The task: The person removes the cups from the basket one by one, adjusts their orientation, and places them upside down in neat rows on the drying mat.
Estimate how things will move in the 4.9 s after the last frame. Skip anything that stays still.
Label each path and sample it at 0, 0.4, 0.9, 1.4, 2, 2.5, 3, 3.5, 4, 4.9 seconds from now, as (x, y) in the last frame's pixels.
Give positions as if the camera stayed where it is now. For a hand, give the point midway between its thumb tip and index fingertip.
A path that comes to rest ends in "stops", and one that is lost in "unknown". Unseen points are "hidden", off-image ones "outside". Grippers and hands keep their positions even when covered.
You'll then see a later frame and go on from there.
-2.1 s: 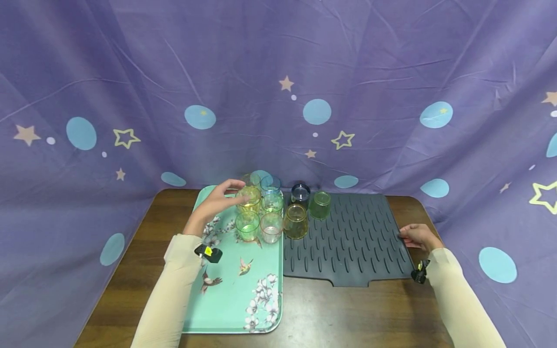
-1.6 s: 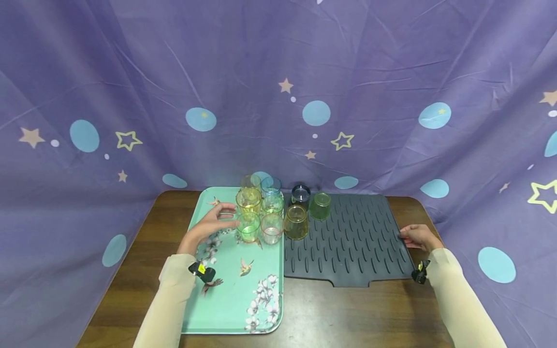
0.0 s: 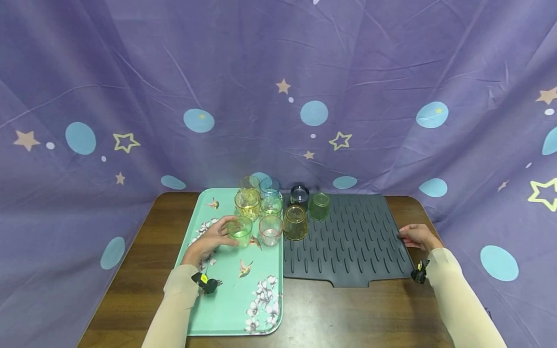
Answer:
light green glass cup: (239, 231) (233, 233) (227, 221) (225, 200) (245, 187) (271, 184) (295, 194) (312, 201) (320, 208) (322, 223)
left hand: (233, 229) (226, 227) (219, 213) (215, 195) (236, 181) (264, 179) (290, 188) (311, 198) (323, 211) (321, 218)

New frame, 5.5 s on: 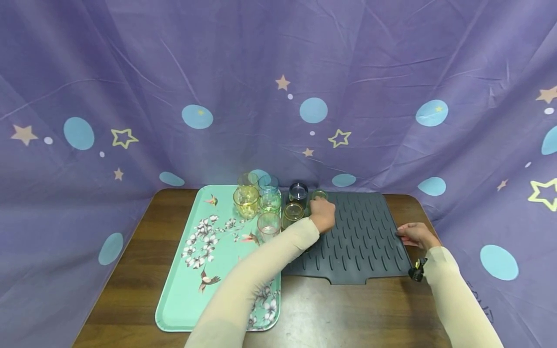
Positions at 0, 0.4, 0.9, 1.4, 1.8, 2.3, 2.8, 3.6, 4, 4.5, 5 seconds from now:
left hand: (322, 217) (319, 217) (319, 217) (319, 216) (321, 218) (318, 208) (287, 206) (258, 216) (257, 223) (259, 229) (261, 231)

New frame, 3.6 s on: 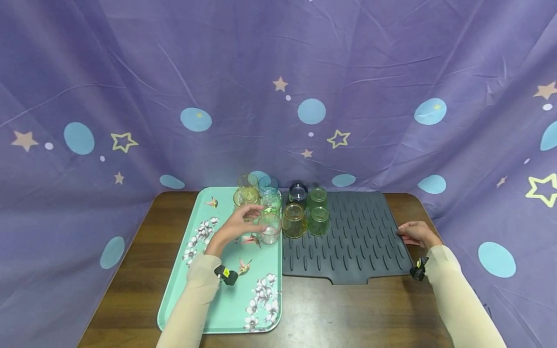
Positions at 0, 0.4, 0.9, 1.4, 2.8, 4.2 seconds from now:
pale pink glass cup: (270, 228) (270, 229) (269, 232) (268, 232) (267, 210) (329, 161)
left hand: (258, 217) (257, 224) (259, 230) (262, 232) (257, 206) (322, 157)

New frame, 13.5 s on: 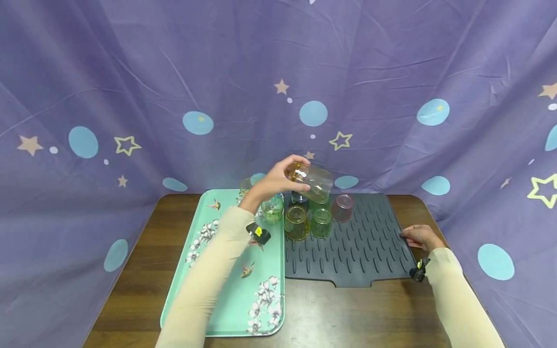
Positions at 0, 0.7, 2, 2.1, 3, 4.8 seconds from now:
amber glass cup: (311, 182) (349, 213) (346, 231) stops
left hand: (303, 176) (350, 209) (349, 229) (350, 230) (350, 227) (271, 183)

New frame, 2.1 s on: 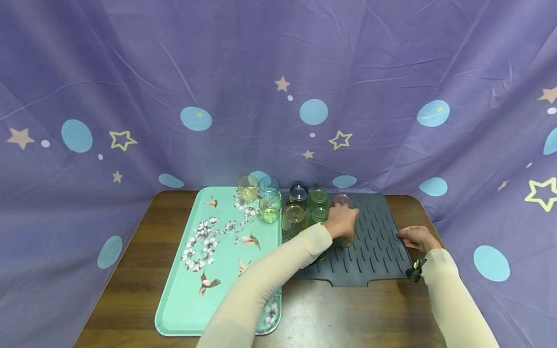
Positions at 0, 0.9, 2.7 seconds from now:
left hand: (348, 229) (348, 227) (270, 182)

